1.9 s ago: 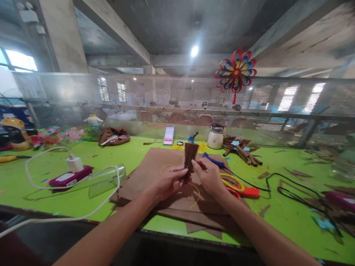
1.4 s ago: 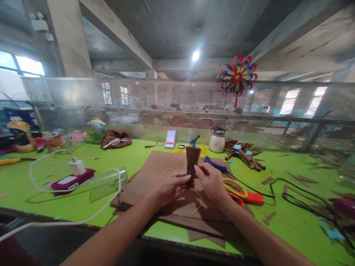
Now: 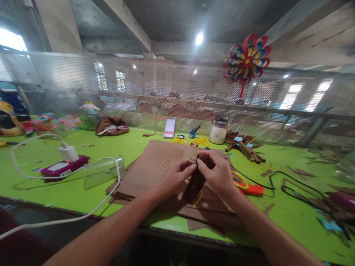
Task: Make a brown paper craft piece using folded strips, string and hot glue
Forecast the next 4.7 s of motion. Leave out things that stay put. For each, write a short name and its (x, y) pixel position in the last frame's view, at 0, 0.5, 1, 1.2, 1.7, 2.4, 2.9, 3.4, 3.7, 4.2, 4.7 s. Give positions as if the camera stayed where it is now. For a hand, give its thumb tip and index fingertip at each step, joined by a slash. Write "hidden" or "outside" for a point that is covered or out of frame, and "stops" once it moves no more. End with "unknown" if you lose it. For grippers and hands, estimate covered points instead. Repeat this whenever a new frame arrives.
folded brown paper strip bundle with yellow string: (196, 181) (192, 185) (193, 184) (193, 184) (197, 186) (197, 187) (198, 186) (200, 181) (197, 176) (203, 175) (208, 169)
left hand: (199, 168)/(199, 170) (194, 166)/(197, 171) (195, 167)/(197, 172) (196, 167)/(196, 171) (199, 172)/(200, 174) (200, 188)/(203, 178) (199, 184)/(205, 179) (200, 181)/(209, 178) (201, 177)/(204, 173) (205, 199)/(210, 183) (202, 179)/(206, 176)
right hand: (199, 161)/(196, 155) (201, 161)/(195, 154) (202, 160)/(195, 154) (202, 160)/(196, 154) (206, 160)/(197, 156) (204, 160)/(195, 156) (204, 160)/(195, 155) (206, 157)/(199, 152) (203, 161)/(199, 152) (206, 160)/(200, 150) (212, 155)/(206, 145)

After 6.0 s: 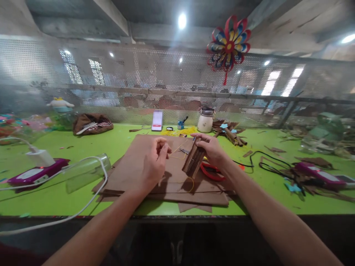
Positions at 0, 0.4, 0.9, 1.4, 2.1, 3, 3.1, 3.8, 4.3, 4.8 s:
folded brown paper strip bundle with yellow string: (194, 159) (189, 163) (188, 168) (181, 165) (179, 166) (183, 170) (183, 169) (183, 170) (180, 171) (178, 168)
left hand: (169, 146)/(170, 146) (185, 159)/(196, 170) (185, 159)/(197, 168) (182, 158)/(191, 163) (185, 160)/(181, 162) (189, 162)/(191, 164) (187, 161)/(190, 164) (188, 163)/(190, 167) (185, 162)/(188, 168) (180, 157)/(185, 163)
right hand: (197, 145)/(191, 136) (193, 147)/(188, 137) (189, 147)/(185, 137) (187, 148)/(184, 138) (185, 146)/(189, 151) (188, 145)/(191, 154) (188, 144)/(191, 152) (188, 146)/(189, 152) (191, 144)/(194, 150) (207, 134)/(207, 133)

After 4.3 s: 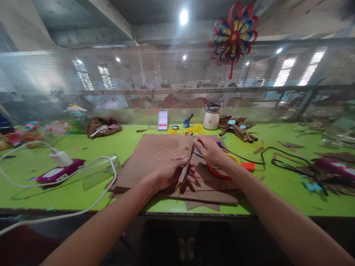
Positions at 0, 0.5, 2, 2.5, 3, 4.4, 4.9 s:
folded brown paper strip bundle with yellow string: (185, 169) (183, 166) (177, 154) (178, 154) (178, 155) (174, 153) (175, 153)
left hand: (190, 160)/(193, 166) (184, 155)/(190, 160) (178, 149)/(183, 156) (180, 149)/(183, 157) (181, 150)/(185, 157) (174, 146)/(181, 152) (175, 145)/(181, 152)
right hand: (195, 141)/(199, 147) (212, 131)/(212, 130) (182, 160)/(185, 164) (180, 163)/(179, 166) (181, 162)/(180, 166) (181, 160)/(182, 168) (181, 157)/(178, 160)

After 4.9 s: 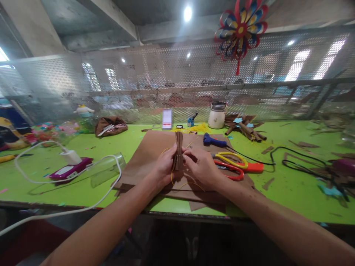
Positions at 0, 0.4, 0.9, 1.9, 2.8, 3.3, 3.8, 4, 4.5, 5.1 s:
folded brown paper strip bundle with yellow string: (179, 152) (184, 149) (190, 145) (200, 152) (198, 150) (194, 151) (191, 152) (191, 150) (183, 145) (182, 146)
left hand: (178, 145)/(185, 151) (184, 145)/(193, 145) (192, 157)/(190, 149) (198, 166)/(199, 156) (194, 165)/(194, 161) (193, 154)/(190, 156) (191, 154)/(190, 152) (189, 153)/(190, 153) (181, 147)/(182, 147) (181, 148)/(183, 148)
right hand: (185, 156)/(182, 160) (184, 154)/(183, 159) (191, 147)/(192, 150) (199, 146)/(198, 141) (193, 160)/(191, 153) (191, 161)/(186, 154) (190, 161)/(184, 153) (191, 163)/(185, 159) (189, 168)/(187, 167) (191, 153)/(190, 142)

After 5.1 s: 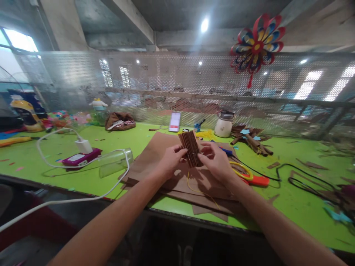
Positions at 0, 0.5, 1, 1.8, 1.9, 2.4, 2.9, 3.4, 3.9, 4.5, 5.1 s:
folded brown paper strip bundle with yellow string: (190, 149) (190, 152) (192, 153) (193, 153) (194, 154) (193, 155) (192, 152) (191, 154) (192, 155) (193, 157) (192, 154)
left hand: (189, 150)/(191, 151) (189, 154)/(189, 155) (192, 156)/(191, 156) (193, 157)/(192, 157) (193, 158)/(192, 158) (191, 156)/(192, 156) (190, 153)/(188, 153) (191, 153)/(191, 153) (192, 154)/(191, 154) (197, 158)/(194, 155) (193, 155)/(192, 152)
right hand: (200, 157)/(199, 146) (193, 164)/(192, 167) (194, 164)/(195, 167) (194, 163)/(194, 166) (195, 162)/(195, 167) (212, 145)/(212, 152) (215, 142)/(218, 151) (198, 160)/(195, 160) (197, 161)/(196, 164) (197, 160)/(198, 167) (199, 155)/(198, 160)

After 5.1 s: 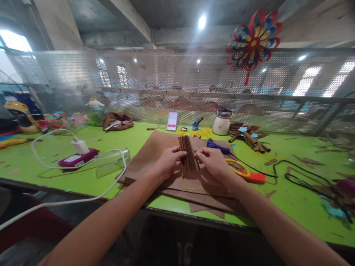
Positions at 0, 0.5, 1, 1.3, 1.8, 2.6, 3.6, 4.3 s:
folded brown paper strip bundle with yellow string: (189, 153) (191, 154) (190, 154) (185, 154) (184, 153) (181, 152) (190, 150) (186, 152)
left hand: (190, 154)/(189, 151) (189, 155)/(189, 152) (189, 155)/(190, 151) (187, 154)/(188, 150) (188, 156)/(188, 153) (183, 151)/(184, 149) (190, 153)/(193, 149) (189, 150)/(194, 150)
right hand: (196, 154)/(195, 159) (215, 142)/(211, 141) (201, 150)/(198, 147) (192, 159)/(189, 160) (189, 165)/(188, 168) (193, 157)/(192, 161) (193, 152)/(190, 158) (186, 163)/(183, 158)

